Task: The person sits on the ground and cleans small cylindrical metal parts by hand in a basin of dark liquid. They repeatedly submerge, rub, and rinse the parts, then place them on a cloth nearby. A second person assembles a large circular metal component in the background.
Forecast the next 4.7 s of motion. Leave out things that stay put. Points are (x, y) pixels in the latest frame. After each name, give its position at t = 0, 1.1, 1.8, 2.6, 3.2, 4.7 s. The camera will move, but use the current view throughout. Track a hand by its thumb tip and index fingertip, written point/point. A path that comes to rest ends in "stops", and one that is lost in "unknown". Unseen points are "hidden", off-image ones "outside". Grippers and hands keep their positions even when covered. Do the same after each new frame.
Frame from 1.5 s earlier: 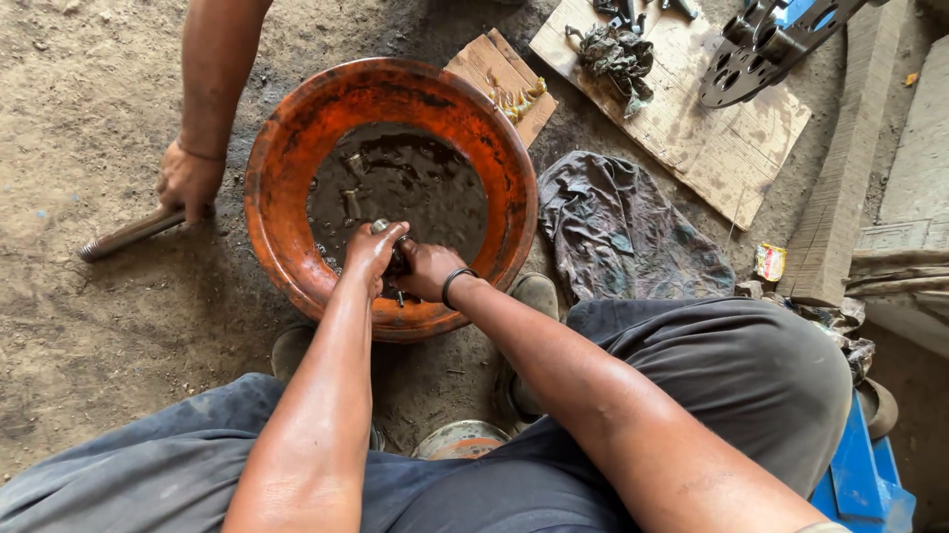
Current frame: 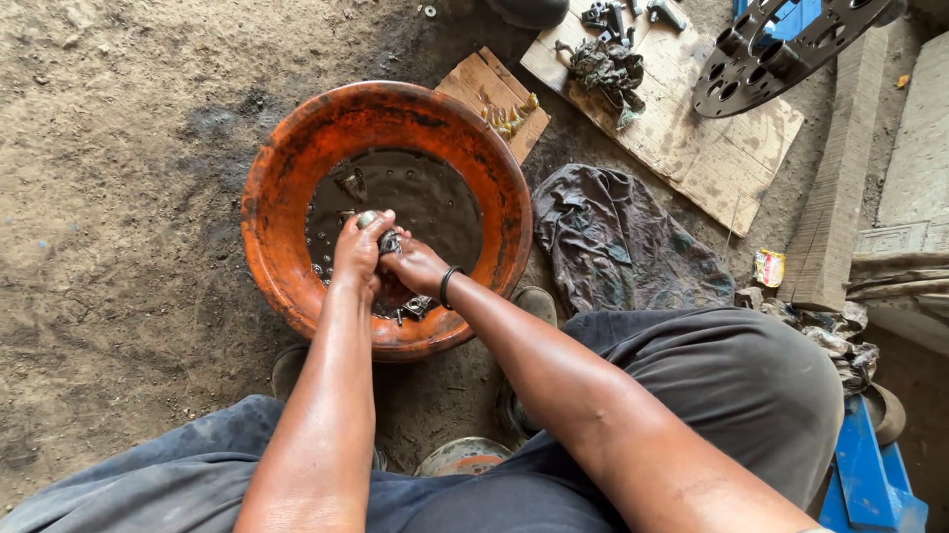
small cylindrical metal sleeve: (369, 222) (365, 220) (378, 242) (366, 226) (375, 232) (386, 254)
small dark wet rag: (390, 244) (384, 228) (385, 261) (386, 236) (381, 267) (386, 273)
left hand: (390, 210)/(382, 212) (370, 201)/(376, 208) (381, 213)/(380, 219) (367, 199)/(366, 200) (380, 205)/(373, 206) (391, 225)/(382, 228)
right hand: (379, 258)/(381, 266) (376, 240)/(381, 256) (380, 275)/(387, 268) (380, 247)/(375, 265) (372, 256)/(374, 268) (385, 280)/(391, 282)

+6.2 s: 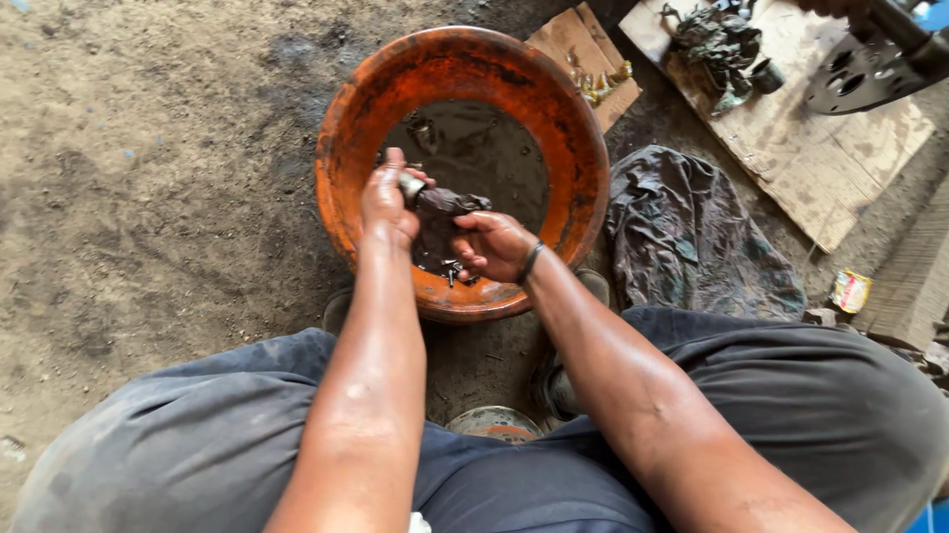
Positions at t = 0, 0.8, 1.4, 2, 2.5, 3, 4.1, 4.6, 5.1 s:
small cylindrical metal sleeve: (409, 185) (436, 188) (467, 224) (454, 235) hidden hidden hidden hidden hidden
small dark wet rag: (446, 209) (500, 235) (532, 216) (504, 241) (443, 200) (478, 184) (466, 184) stops
left hand: (394, 148)/(405, 163) (415, 175)/(433, 183) (471, 221)/(456, 225) (461, 219)/(432, 221) (436, 201)/(447, 199) (471, 212)/(474, 200) (475, 222)/(475, 220) stops
right hand: (462, 216)/(455, 229) (501, 244)/(508, 220) (520, 244)/(512, 222) (502, 241)/(502, 237) (440, 210)/(451, 188) (478, 195)/(473, 180) (462, 192)/(460, 175) (461, 195)/(459, 179) (463, 197)/(458, 184)

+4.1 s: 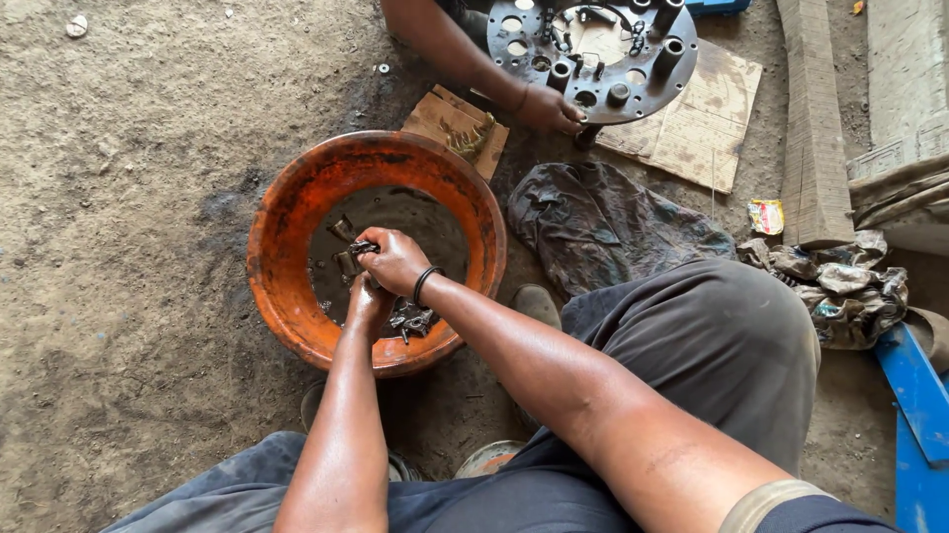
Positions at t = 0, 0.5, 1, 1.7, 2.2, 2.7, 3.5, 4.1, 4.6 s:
right hand: (362, 257)/(359, 244) (365, 260)/(361, 248) (368, 261)/(363, 252) (370, 262)/(365, 252) (370, 262)/(363, 252) (370, 262)/(365, 252) (359, 252)/(353, 245) (346, 281)/(355, 241) (356, 279)/(364, 255)

